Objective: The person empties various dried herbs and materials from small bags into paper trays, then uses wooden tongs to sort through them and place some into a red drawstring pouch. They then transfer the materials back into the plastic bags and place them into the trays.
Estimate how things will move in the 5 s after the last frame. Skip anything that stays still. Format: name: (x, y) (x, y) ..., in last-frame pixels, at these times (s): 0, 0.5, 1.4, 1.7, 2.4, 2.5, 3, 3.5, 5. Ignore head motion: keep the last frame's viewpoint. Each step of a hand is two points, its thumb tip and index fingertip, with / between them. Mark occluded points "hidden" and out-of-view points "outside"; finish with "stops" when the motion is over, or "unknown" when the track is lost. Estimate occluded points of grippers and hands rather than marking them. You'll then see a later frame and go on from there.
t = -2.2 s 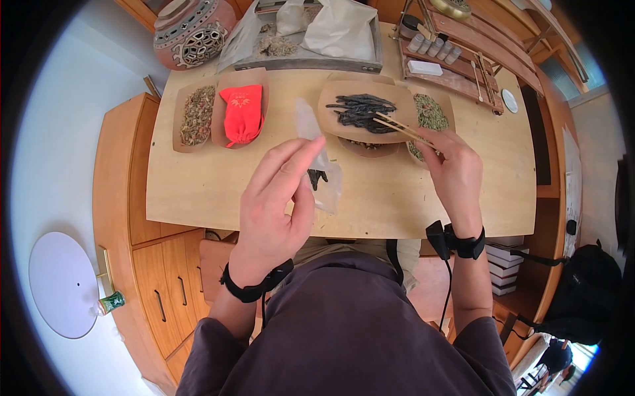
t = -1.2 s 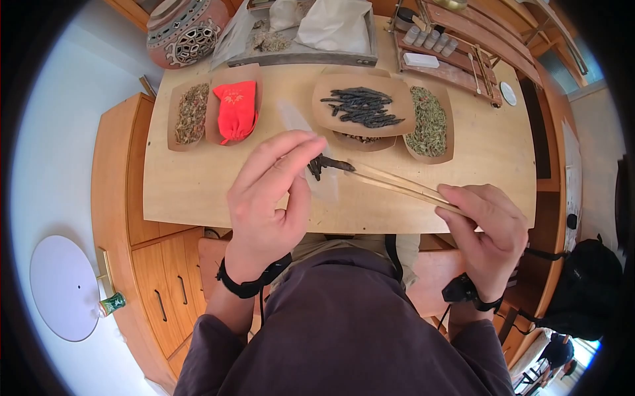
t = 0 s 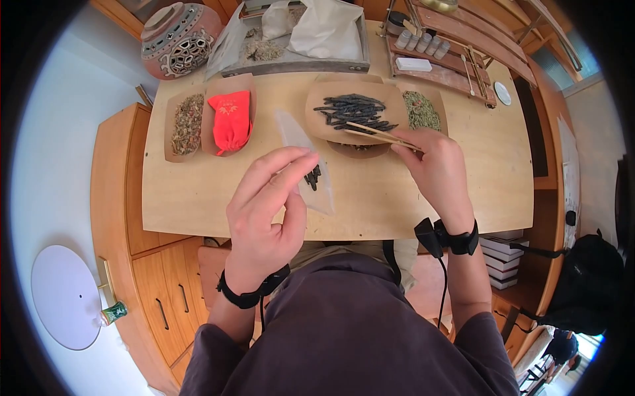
wooden tongs: (384, 136) (406, 137) (378, 189) (425, 152) (395, 132) (395, 130) (371, 189) (377, 184) (352, 190)
right hand: (402, 147)/(401, 134) (422, 161)/(423, 144) (404, 200)/(404, 179) (440, 168)/(440, 152) (418, 143)/(417, 128) (420, 144)/(418, 130) (400, 204)/(398, 182) (397, 201)/(397, 177) (384, 205)/(382, 183)

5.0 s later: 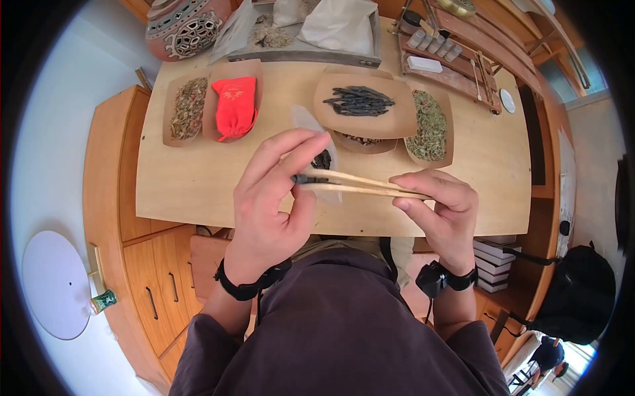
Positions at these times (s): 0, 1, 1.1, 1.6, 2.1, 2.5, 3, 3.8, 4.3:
wooden tongs: (364, 185) (424, 118) (416, 113) (412, 109) (433, 191) (406, 222) (391, 229) (417, 189) (390, 133)
small translucent sachet bag: (320, 158) (324, 164) (323, 164) (320, 159) (325, 162) (334, 173) (341, 192) (332, 191) (326, 183)
black herb stick: hidden hidden hidden (367, 88) (368, 152) (353, 179) hidden hidden hidden
left hand: (293, 180)/(323, 137) (298, 181)/(327, 140) (297, 181)/(325, 140) (291, 177)/(319, 135) (300, 178)/(328, 138) (315, 184)/(346, 150) (318, 208)/(353, 176) (304, 209)/(329, 172) (296, 202)/(322, 164)
right hand: (396, 202)/(395, 180) (435, 133)/(438, 121) (429, 125)/(431, 114) (428, 123)/(429, 111) (450, 210)/(452, 191) (421, 242)/(420, 225) (401, 246)/(400, 233) (426, 209)/(429, 196) (402, 147)/(403, 133)

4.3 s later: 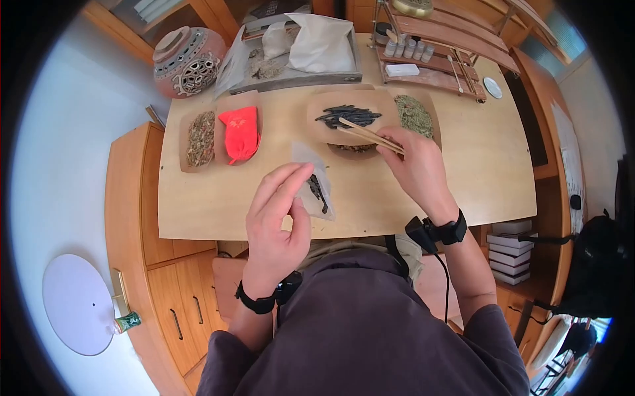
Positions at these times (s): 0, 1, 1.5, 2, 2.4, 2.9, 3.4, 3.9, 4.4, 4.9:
wooden tongs: (372, 137) (376, 175) (385, 171) (370, 131) (376, 132) (379, 171) (368, 184) (410, 156) (377, 117) (382, 152)
left hand: (292, 203)/(308, 167) (298, 194)/(311, 156) (299, 191)/(313, 153) (295, 195)/(308, 157) (292, 194)/(308, 158) (299, 191)/(313, 154) (300, 189)/(316, 153) (300, 190)/(317, 154) (301, 191)/(316, 155) (292, 194)/(303, 157)
right hand: (384, 147)/(384, 135) (391, 194)/(387, 177) (398, 191)/(398, 174) (382, 138)/(383, 128) (390, 140)/(390, 130) (400, 188)/(396, 172) (391, 198)/(388, 179) (422, 174)/(424, 160) (393, 126)/(390, 114) (402, 169)/(398, 156)

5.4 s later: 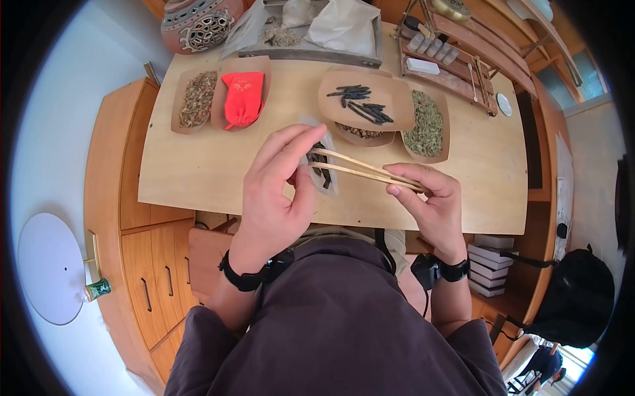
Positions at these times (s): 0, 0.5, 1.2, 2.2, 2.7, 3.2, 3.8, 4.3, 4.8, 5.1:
wooden tongs: (367, 170) (427, 134) (426, 131) (435, 140) (384, 108) (395, 110) (409, 129) (399, 196) (438, 155) (419, 137)
small translucent sachet bag: (319, 159) (323, 158) (319, 158) (331, 159) (323, 164) (322, 166) (322, 163) (329, 162) (335, 161) (329, 163)
left hand: (301, 169)/(322, 129) (304, 170)/(327, 131) (301, 170)/(323, 130) (312, 174)/(340, 135) (305, 177)/(331, 140) stops
right hand: (389, 188)/(388, 169) (437, 147)/(439, 137) (439, 149)/(440, 137) (441, 158)/(443, 145) (398, 117)/(397, 103) (412, 121)/(412, 111) (425, 146)/(425, 136) (412, 214)/(414, 196) (446, 172)/(450, 158) (432, 147)/(432, 136)

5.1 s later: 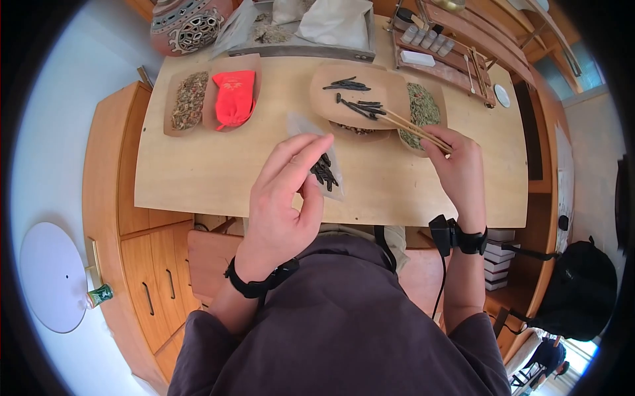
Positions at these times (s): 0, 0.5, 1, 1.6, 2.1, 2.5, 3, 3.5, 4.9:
wooden tongs: (415, 131) (414, 125) (415, 125) (430, 153) (413, 202) (418, 196) (428, 231) (459, 190) (380, 77)
small translucent sachet bag: (320, 161) (319, 161) (317, 161) (320, 161) (326, 165) (322, 167) (317, 180) (321, 175) (300, 162)
black herb stick: hidden hidden hidden (359, 113) (340, 175) hidden hidden hidden hidden
left hand: (307, 178)/(329, 138) (305, 179)/(326, 137) (302, 178)/(323, 136) (302, 177)/(326, 135) (312, 178)/(337, 140) (308, 183)/(330, 143) (302, 192)/(321, 153) (303, 193)/(325, 156) (284, 182)/(305, 146)
right hand: (429, 141)/(428, 129) (428, 136)/(428, 125) (429, 137)/(428, 125) (448, 175)/(447, 160) (430, 218)/(429, 201) (432, 217)/(435, 199) (441, 253)/(445, 237) (469, 226)/(467, 209) (403, 88)/(394, 74)

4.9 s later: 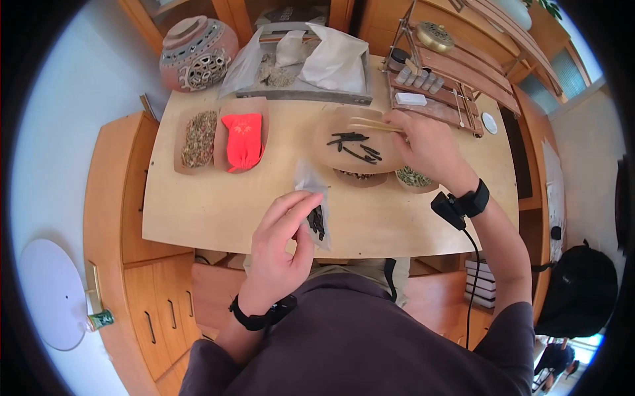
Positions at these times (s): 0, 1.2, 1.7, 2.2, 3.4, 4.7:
wooden tongs: (379, 125) (399, 198) (392, 232) (395, 148) (397, 247) (396, 229)
small translucent sachet bag: (315, 208) (314, 204) (326, 204) stops
black herb stick: hidden (354, 142) (354, 142) (354, 142) (349, 222) hidden
left hand: (300, 225)/(319, 195) (304, 221)/(321, 186) (319, 222)/(339, 189) (320, 228)/(342, 195) (321, 223)/(341, 189) (319, 225)/(341, 196)
right hand: (400, 134)/(392, 121) (413, 210)/(408, 194) (405, 241)/(399, 223) (410, 155)/(406, 144) (409, 256)/(401, 247) (411, 235)/(405, 225)

